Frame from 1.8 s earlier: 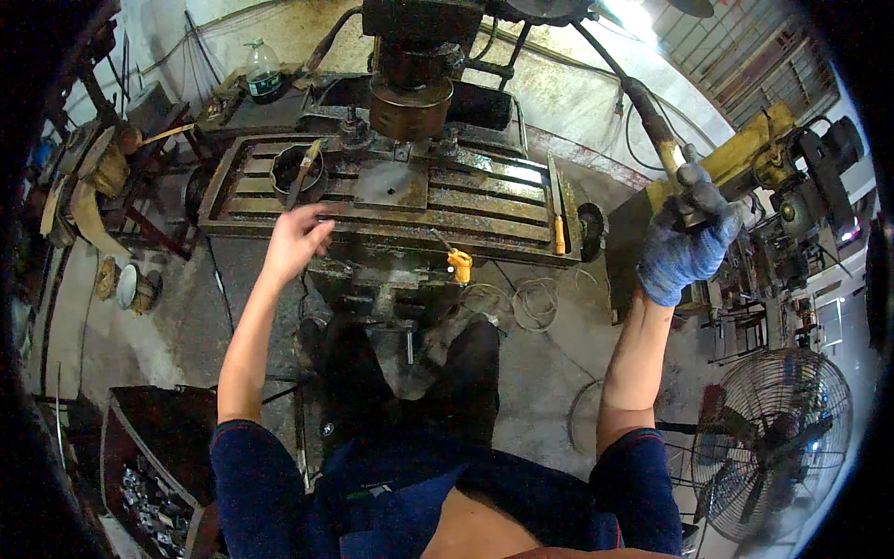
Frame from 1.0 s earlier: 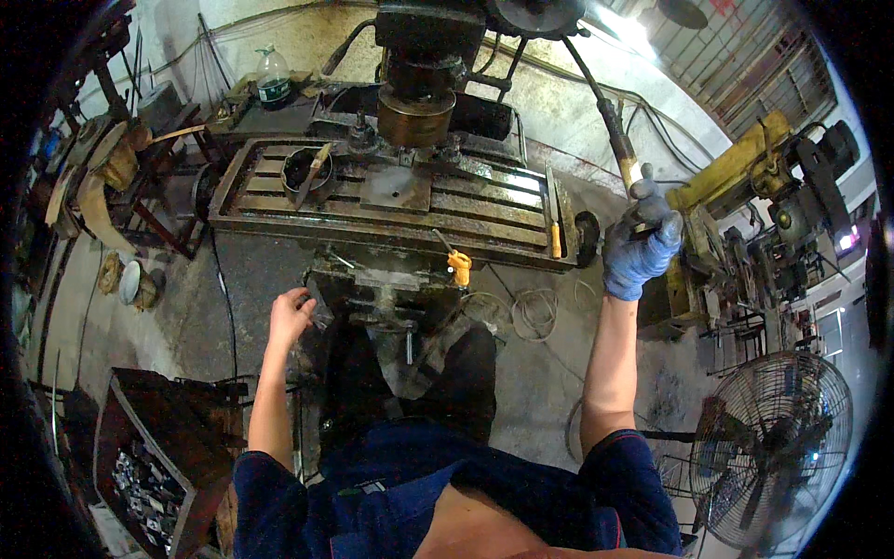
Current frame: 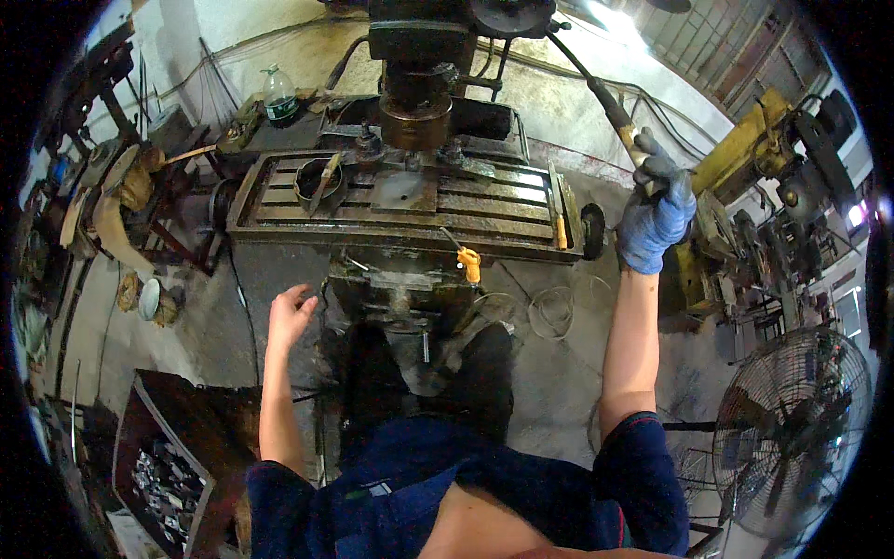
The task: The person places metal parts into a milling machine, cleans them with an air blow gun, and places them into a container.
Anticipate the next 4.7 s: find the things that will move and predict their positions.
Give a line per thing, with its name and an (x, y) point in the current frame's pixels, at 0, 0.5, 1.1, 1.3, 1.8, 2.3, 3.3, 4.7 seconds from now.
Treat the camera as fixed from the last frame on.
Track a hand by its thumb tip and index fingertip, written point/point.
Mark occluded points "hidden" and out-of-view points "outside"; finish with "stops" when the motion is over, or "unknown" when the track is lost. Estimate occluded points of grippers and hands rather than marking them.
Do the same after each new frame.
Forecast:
yellow air blow gun: (468, 260) (468, 260) (468, 260) (468, 260) (479, 249) (440, 223) (411, 349) (399, 361)
feed lever with pipe handle: (617, 116) (649, 99) (679, 16) stops
small metal block: (412, 162) (412, 162) (412, 162) (412, 162) (412, 162) (412, 162) (343, 325) hidden
left hand: (313, 299)/(309, 287) (310, 303)/(307, 291) (316, 305)/(314, 294) (312, 308)/(309, 297) (318, 324)/(314, 311) (325, 329)/(321, 316) (330, 300)/(335, 293) (323, 288)/(327, 290)
right hand: (682, 179)/(649, 160) (706, 167)/(702, 130) (598, 206)/(578, 198) (478, 286)/(481, 287) (467, 264)/(478, 255) (452, 244)/(477, 238) (410, 371)/(429, 359) (392, 376)/(410, 366)

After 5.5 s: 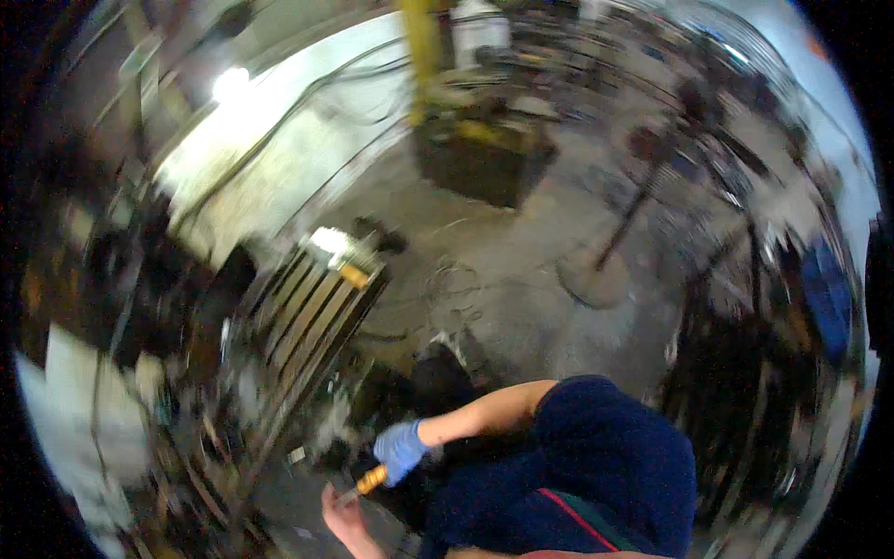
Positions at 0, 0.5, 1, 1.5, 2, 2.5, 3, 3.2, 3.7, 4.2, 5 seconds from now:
yellow air blow gun: (372, 479) (385, 481) (385, 485) (385, 479) (360, 500) (373, 490) (360, 430) (364, 430) (318, 362) (335, 373) (335, 373)
small metal block: hidden hidden hidden outside outside (326, 535) (294, 455) (296, 451) (308, 490) (320, 489) (332, 496)
left hand: (324, 495)/(327, 489) outside outside outside outside (312, 532)/(313, 532) (283, 449)/(290, 459) (287, 446)/(293, 458) (299, 479)/(305, 492) (307, 487)/(314, 497) (322, 494)/(326, 500)
right hand: (392, 487)/(398, 467) (405, 484)/(410, 469) (405, 488)/(412, 475) (405, 483)/(411, 469) (380, 506)/(381, 487) (390, 494)/(401, 469) (379, 442)/(388, 416) (382, 438)/(393, 411) (330, 375)/(329, 365) (354, 539)/(299, 539) outside

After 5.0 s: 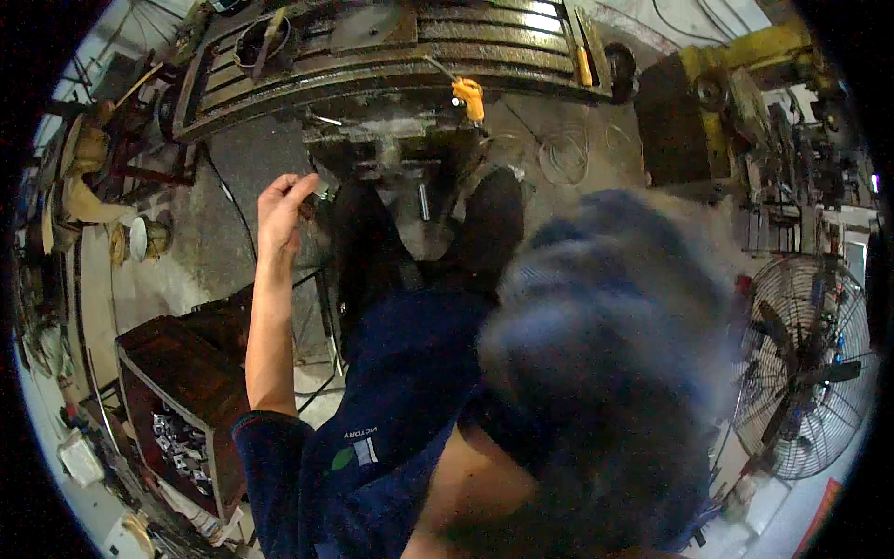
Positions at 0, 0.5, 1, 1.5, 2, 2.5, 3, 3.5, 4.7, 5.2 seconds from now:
small metal block: (320, 189) (369, 8) (377, 7) outside outside outside stops
left hand: (313, 176)/(308, 186) (383, 14)/(361, 16) (377, 20)/(374, 10) (386, 5)/outside (387, 0)/outside (381, 0)/(362, 2) stops
right hand: (454, 439)/(367, 404) (517, 239)/(517, 212) (539, 224)/(540, 203) (593, 198)/(592, 179) unknown

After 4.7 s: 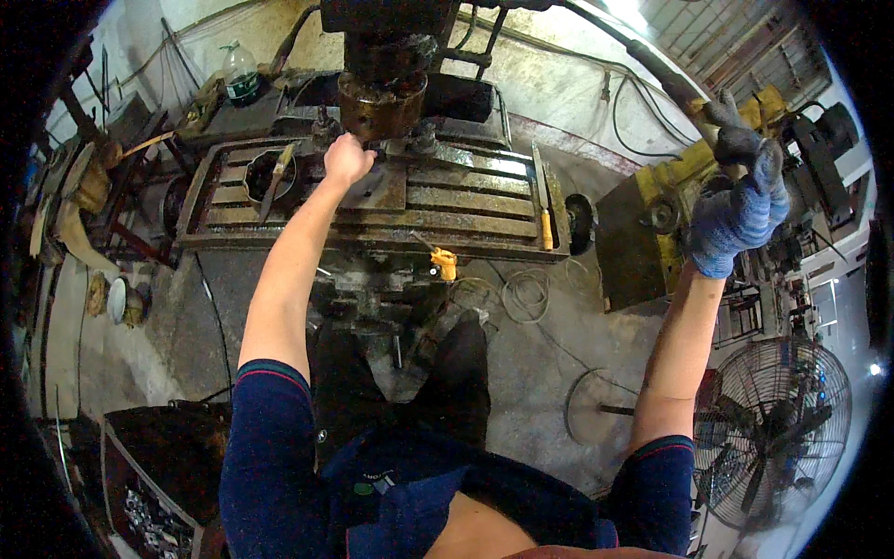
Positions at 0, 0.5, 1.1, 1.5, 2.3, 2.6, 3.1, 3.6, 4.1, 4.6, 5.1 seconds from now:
feed lever with pipe handle: (679, 88) (666, 99) (648, 107) (643, 104) (648, 111) (635, 118) (622, 127) (614, 129) (640, 119) (679, 109) hidden
wooden-handled brush: (277, 179) (277, 179) (275, 176) (272, 180) (351, 159) (356, 165) (299, 169) (269, 172) (269, 180) stops
left hand: (373, 153)/(356, 149) (370, 154)/(355, 152) (276, 195)/(274, 168) (272, 202)/(262, 184) (346, 162)/(344, 157) (348, 168)/(347, 163) (277, 179)/(280, 172) (255, 178)/(261, 172) (251, 192)/(244, 182) (166, 208)/(162, 195) (173, 220)/(169, 201)
right hand: (758, 155)/(731, 119) (742, 165)/(708, 136) (714, 184)/(686, 161) (710, 182)/(681, 166) (715, 190)/(678, 181) (701, 197)/(661, 189) (670, 209)/(642, 200) (655, 210)/(630, 205) (694, 200)/(660, 187) (726, 157)/(738, 126) unknown

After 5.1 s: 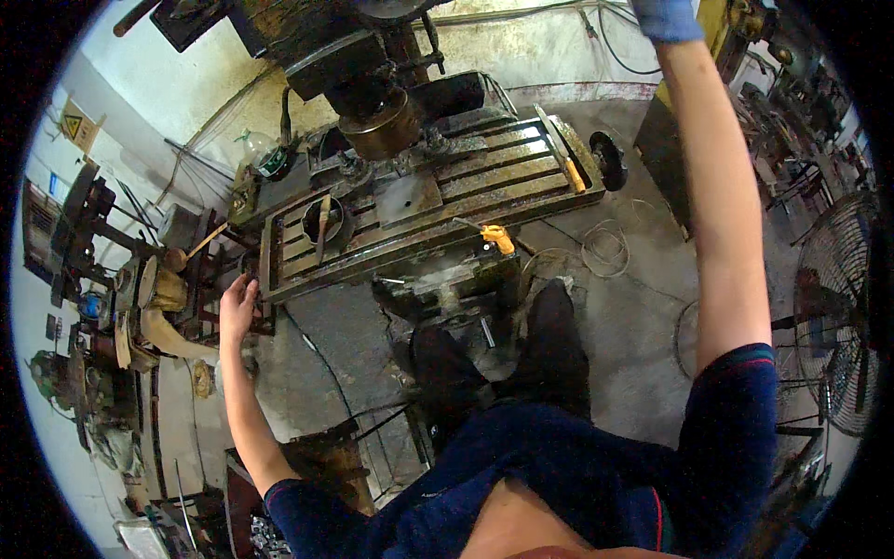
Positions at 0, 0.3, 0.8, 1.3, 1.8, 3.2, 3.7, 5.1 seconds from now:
yellow air blow gun: (496, 236) (496, 236) (498, 236) (476, 218) (445, 187) (432, 366) (462, 370) (449, 377)
small metal block: (401, 166) (401, 166) (401, 166) (401, 166) (401, 166) (356, 394) (379, 364) hidden
left hand: (253, 284)/(244, 272) (214, 379)/(208, 369) (229, 485)/(218, 476) (242, 484)/(224, 470) (246, 490)/(224, 470) (328, 452)/(315, 430) (372, 371)/(373, 356) (301, 504)/(296, 501)

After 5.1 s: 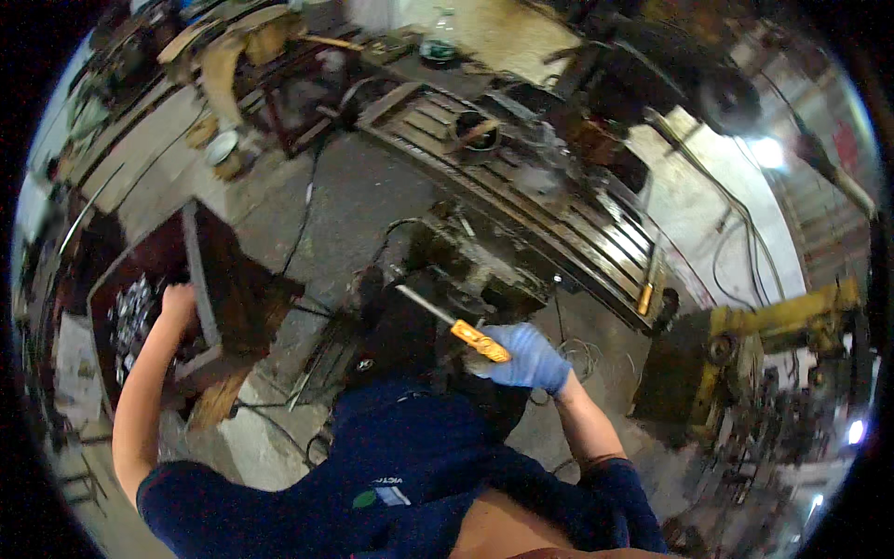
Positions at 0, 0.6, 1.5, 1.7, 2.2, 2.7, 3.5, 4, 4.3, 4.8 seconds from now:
yellow air blow gun: (478, 340) (490, 337) (578, 301) (592, 270) (564, 281) stops
feed lever with pipe handle: (834, 173) (834, 173) (834, 173) (834, 173) (834, 173) (834, 173) (786, 218) (767, 224) (763, 230) (755, 240)
small metal block: hidden (208, 239) (533, 227) (564, 185) (563, 172) (566, 168) (564, 167) (565, 168) (579, 170) (579, 170)
left hand: (192, 305)/(190, 298) (193, 240)/(210, 218) (503, 228)/(518, 222) (531, 191)/(547, 187) (537, 178)/(543, 169) (551, 176)/(549, 162) (550, 172)/(538, 161) (550, 170)/(539, 160) (528, 198)/(527, 186) (368, 298)/(368, 297)
right hand: (473, 368)/(478, 345) (482, 364)/(484, 338) (562, 324)/(567, 325) (573, 279)/(577, 273) (558, 300)/(562, 297) (647, 319)/(649, 316) (827, 308)/(814, 281) (791, 308)/(772, 284) (780, 310)/(764, 290) (762, 312)/(743, 293)

